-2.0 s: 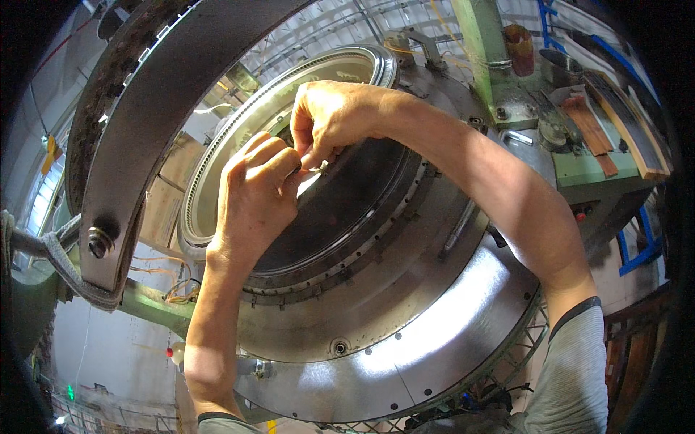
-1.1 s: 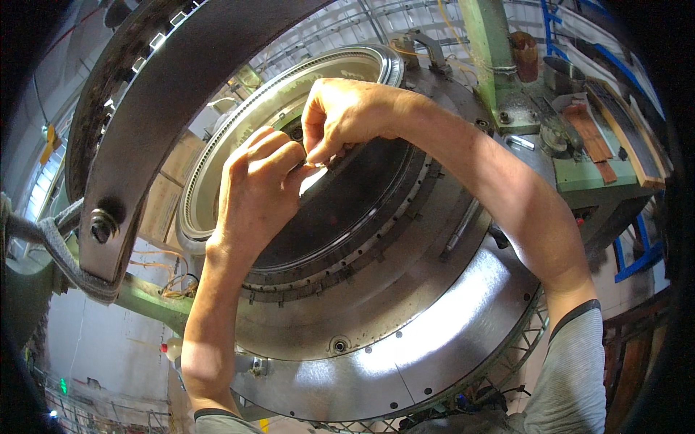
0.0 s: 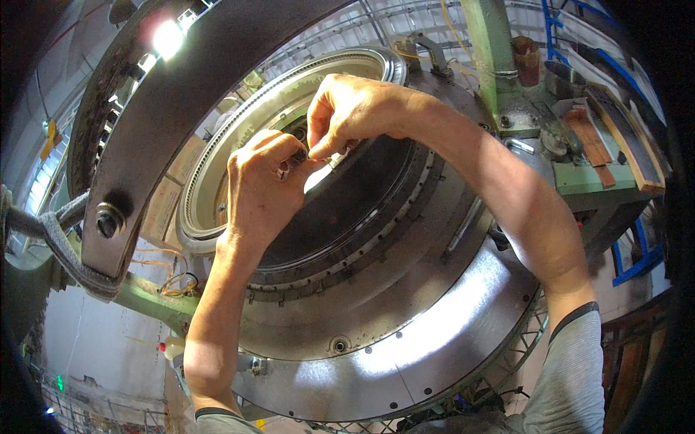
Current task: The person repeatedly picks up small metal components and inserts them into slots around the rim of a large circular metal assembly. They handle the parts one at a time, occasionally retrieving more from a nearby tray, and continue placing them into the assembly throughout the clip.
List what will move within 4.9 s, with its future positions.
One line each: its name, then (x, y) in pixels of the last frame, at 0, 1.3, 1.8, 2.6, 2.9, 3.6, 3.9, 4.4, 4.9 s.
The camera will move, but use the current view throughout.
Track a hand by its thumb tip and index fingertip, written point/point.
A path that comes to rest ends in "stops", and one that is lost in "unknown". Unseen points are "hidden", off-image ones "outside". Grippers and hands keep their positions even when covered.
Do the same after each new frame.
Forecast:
small stack of dark metal sinkers: (295, 158) (256, 137) (297, 152) (296, 152) (294, 153) (300, 151) stops
left hand: (318, 162)/(298, 156) (288, 147)/(280, 136) (314, 161)/(312, 150) (313, 162)/(310, 149) (312, 162)/(307, 148) (313, 160)/(308, 148) (314, 156)/(310, 144) (315, 161)/(311, 148) (312, 162)/(308, 150)
right hand: (317, 163)/(320, 152) (345, 154)/(350, 161) (347, 185)/(361, 186) (344, 180)/(359, 181) (343, 182)/(357, 184) (341, 175)/(349, 176) (344, 184)/(356, 184) stops

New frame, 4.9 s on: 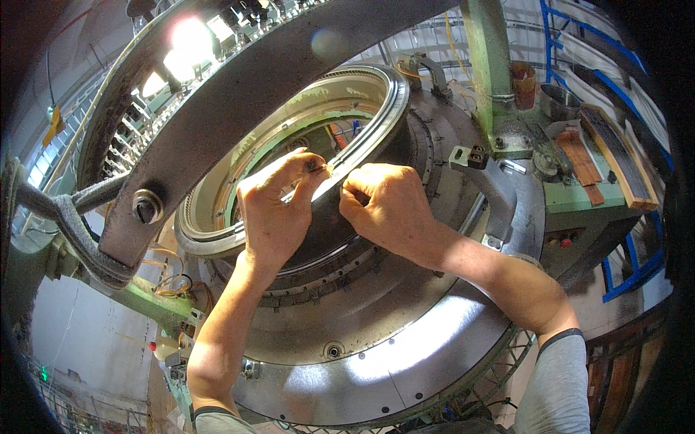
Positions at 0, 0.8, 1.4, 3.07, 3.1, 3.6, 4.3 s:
small stack of dark metal sinkers: (311, 165) (313, 166) (315, 169) (295, 162) (295, 163) (301, 164) (299, 148)
left hand: (317, 174)/(315, 162) (320, 175)/(319, 163) (321, 178)/(320, 165) (315, 171)/(313, 163) (315, 172)/(312, 163) (317, 170)/(317, 164) (326, 159)/(319, 149)
right hand: (347, 195)/(360, 199) (352, 196)/(364, 199) (346, 191)/(357, 190) (346, 193)/(358, 195) (346, 194)/(358, 196) (346, 188)/(342, 173) (345, 171)/(344, 167)

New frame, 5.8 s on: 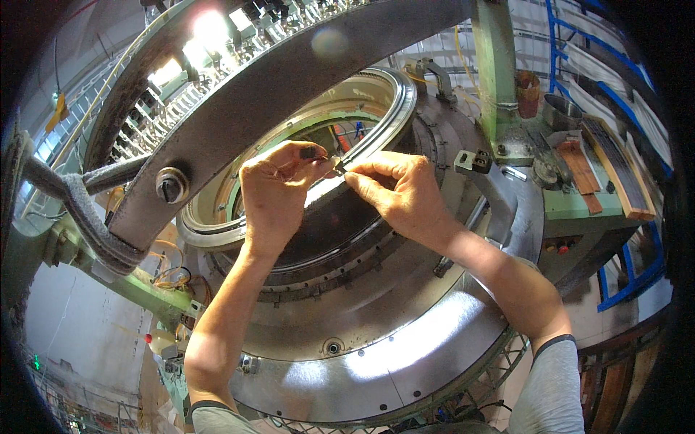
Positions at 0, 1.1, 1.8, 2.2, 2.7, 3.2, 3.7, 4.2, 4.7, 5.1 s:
small stack of dark metal sinkers: (308, 153) (324, 286) (335, 291) (338, 289) (338, 291) stops
left hand: (327, 162)/(325, 153) (340, 294)/(338, 286) (349, 299)/(347, 294) stops
right hand: (355, 178)/(356, 175) (296, 220)/(294, 201) (295, 218)/(287, 203) (297, 217)/(290, 200) (299, 213)/(289, 195) (306, 214)/(294, 191) (303, 215)/(292, 191) (315, 209)/(305, 183) (316, 205)/(305, 183) (326, 206)/(308, 177)

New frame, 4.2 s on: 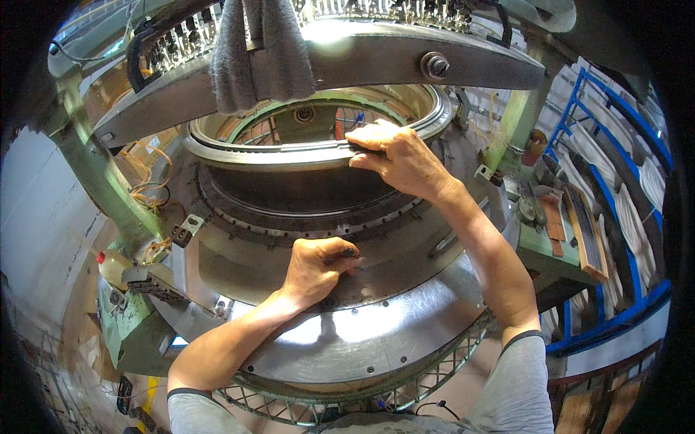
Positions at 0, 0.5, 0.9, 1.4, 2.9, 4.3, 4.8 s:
right hand: (355, 164)/(353, 138) (359, 161)/(355, 138) (363, 165)/(357, 135) (354, 163)/(351, 141) (340, 143)/(338, 135) (370, 161)/(368, 139) (374, 163)/(369, 136)

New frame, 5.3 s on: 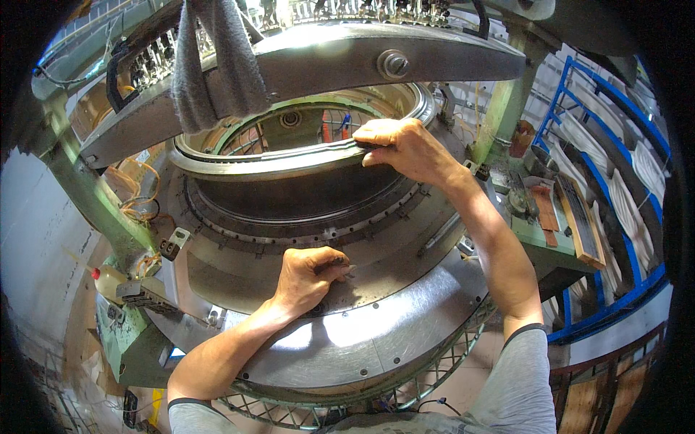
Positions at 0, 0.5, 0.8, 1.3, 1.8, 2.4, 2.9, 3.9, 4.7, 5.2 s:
small stack of dark metal sinkers: (337, 261) (337, 261) (338, 262) (338, 263) (338, 262) (337, 261) (335, 259) (311, 243) (302, 233) (311, 235)
left hand: (345, 268)/(345, 263) (345, 269)/(345, 264) (344, 269)/(346, 263) (344, 270)/(346, 262) (346, 269)/(345, 263) (344, 268)/(345, 262) (342, 268)/(344, 260) (331, 252)/(328, 247) (318, 237)/(319, 233) (317, 235)/(320, 236)
right hand: (365, 161)/(356, 138) (368, 160)/(367, 144) (370, 161)/(366, 143) (353, 146)/(350, 138) (337, 148)/(333, 139) (348, 146)/(343, 136) (308, 153)/(304, 144) (378, 168)/(367, 171) (334, 252)/(334, 245) (372, 186)/(374, 169)

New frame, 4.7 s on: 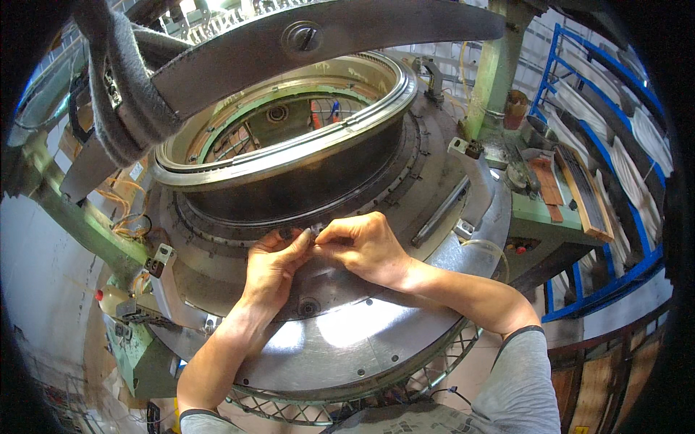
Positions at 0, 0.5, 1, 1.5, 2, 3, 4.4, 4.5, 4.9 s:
small stack of dark metal sinkers: (287, 233) (296, 235) (301, 242) (318, 246) (369, 284) hidden hidden hidden hidden
left hand: (303, 236)/(305, 231) (301, 234)/(306, 234) (314, 243)/(317, 240) (335, 265)/(337, 243) (376, 330)/(383, 294) (400, 294)/(395, 284) (406, 300)/(399, 291) (406, 300)/(400, 291) (415, 296)/(407, 287)
right hand: (319, 250)/(320, 243) (351, 177)/(350, 159) (361, 133)/(365, 125) (359, 266)/(346, 248) (385, 319)/(378, 311) (596, 217)/(601, 218) (603, 219)/(603, 216) (603, 218)/(603, 216) (604, 210)/(603, 207)

